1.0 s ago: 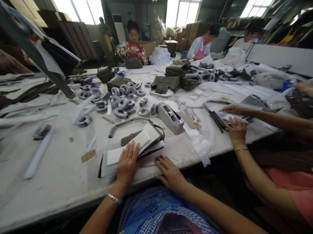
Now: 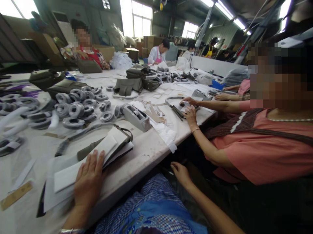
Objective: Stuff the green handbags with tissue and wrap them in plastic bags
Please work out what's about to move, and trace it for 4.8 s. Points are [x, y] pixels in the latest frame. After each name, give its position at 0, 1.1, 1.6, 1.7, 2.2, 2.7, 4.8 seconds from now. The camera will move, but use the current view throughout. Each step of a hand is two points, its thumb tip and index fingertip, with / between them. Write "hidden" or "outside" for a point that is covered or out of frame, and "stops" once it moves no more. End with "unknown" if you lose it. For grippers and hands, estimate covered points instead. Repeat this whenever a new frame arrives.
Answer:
white tissue strip: hidden [164, 134] [162, 133] [162, 133] [162, 135] [161, 134] [108, 134]
left hand: [105, 168]/[102, 153] [102, 169]/[102, 155] [101, 169]/[102, 155] [100, 169]/[102, 155] [100, 169]/[102, 155] [100, 169]/[102, 154] [94, 177]/[103, 160]
right hand: [171, 165]/[170, 166] [166, 140]/[165, 139] [165, 140]/[165, 139] [165, 140]/[165, 140] [164, 142]/[163, 142] [165, 136]/[163, 138] [105, 134]/[103, 134]

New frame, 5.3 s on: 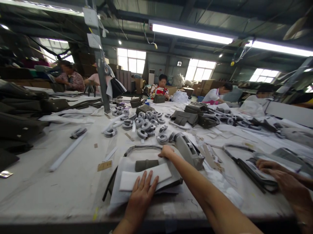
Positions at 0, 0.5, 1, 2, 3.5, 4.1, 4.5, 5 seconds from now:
white tissue strip: [162, 158] [164, 159] [166, 161] [169, 180] [166, 174] [166, 170] stops
left hand: [146, 188]/[158, 177] [146, 186]/[157, 176] [146, 179]/[156, 170] [161, 184]/[166, 174] [159, 185]/[166, 175] [165, 185]/[166, 173] stops

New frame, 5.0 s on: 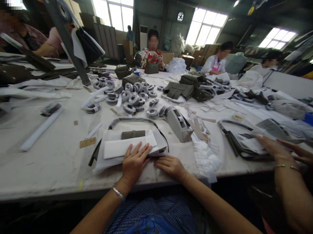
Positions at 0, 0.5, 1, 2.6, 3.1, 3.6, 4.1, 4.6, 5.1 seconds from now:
white tissue strip: [152, 143] [157, 178] [155, 159] hidden [154, 146] stops
piece of clear tape: hidden hidden hidden hidden hidden [184, 121] [195, 131] [194, 137] [191, 139]
right hand: [159, 166]/[155, 165] [162, 181]/[155, 181] [162, 164]/[156, 166] unknown

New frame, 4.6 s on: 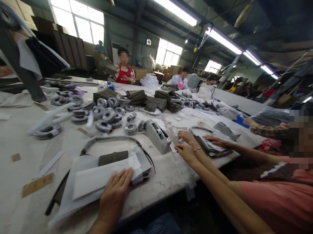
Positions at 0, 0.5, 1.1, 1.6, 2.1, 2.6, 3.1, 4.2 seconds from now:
green handbag with white foam padding: [110, 174] [110, 174] [110, 174] [110, 174] [110, 174] [110, 174] [110, 174] [115, 162]
white tissue strip: [135, 167] [136, 167] [137, 171] [137, 169] [136, 166] [136, 168] [136, 169] [135, 147]
piece of clear tape: [173, 147] [170, 151] [132, 162] [132, 165] [132, 160] [132, 160] hidden hidden
left hand: [129, 182]/[133, 170] [126, 183]/[133, 171] [127, 181]/[133, 170] [126, 182]/[135, 171] [126, 182]/[135, 171] [126, 182]/[135, 171] [129, 182]/[136, 171] [99, 191]/[103, 174]
right hand: [175, 147]/[175, 149] [173, 155]/[172, 157] [135, 167]/[138, 163] [132, 165]/[133, 162] [131, 156]/[130, 150] [128, 164]/[128, 154] [131, 160]/[128, 156] [130, 181]/[131, 175]

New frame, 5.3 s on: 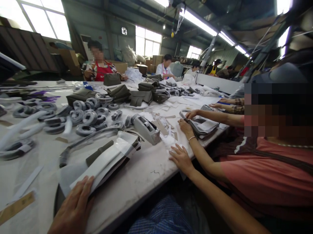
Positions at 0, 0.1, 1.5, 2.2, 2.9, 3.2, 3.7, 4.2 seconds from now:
green handbag with white foam padding: [103, 162] [102, 162] [99, 156] [109, 178] [112, 180] [119, 175] stops
white tissue strip: [172, 151] [172, 149] hidden [88, 162] [71, 156] [62, 162] [79, 217] [89, 219]
left hand: [92, 198]/[90, 180] [92, 197]/[90, 180] [78, 198]/[71, 186] [88, 218]/[101, 197] [92, 221]/[105, 200] [93, 219]/[105, 198] [97, 222]/[99, 202] [86, 223]/[89, 203]

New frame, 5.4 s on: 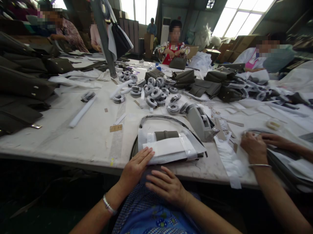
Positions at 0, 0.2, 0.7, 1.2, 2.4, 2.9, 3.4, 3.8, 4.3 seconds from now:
white tissue strip: [149, 153] [149, 152] [153, 179] [152, 181] [151, 149] [152, 149] stops
piece of clear tape: hidden hidden hidden hidden hidden hidden hidden [216, 126] [219, 140]
right hand: [156, 183]/[147, 180] [151, 180]/[145, 178] [158, 187]/[152, 189] [160, 185]/[153, 188] [154, 151]/[156, 152] [175, 138]/[173, 136] [205, 116]/[206, 120] [222, 120]/[220, 126] [222, 138]/[219, 141]

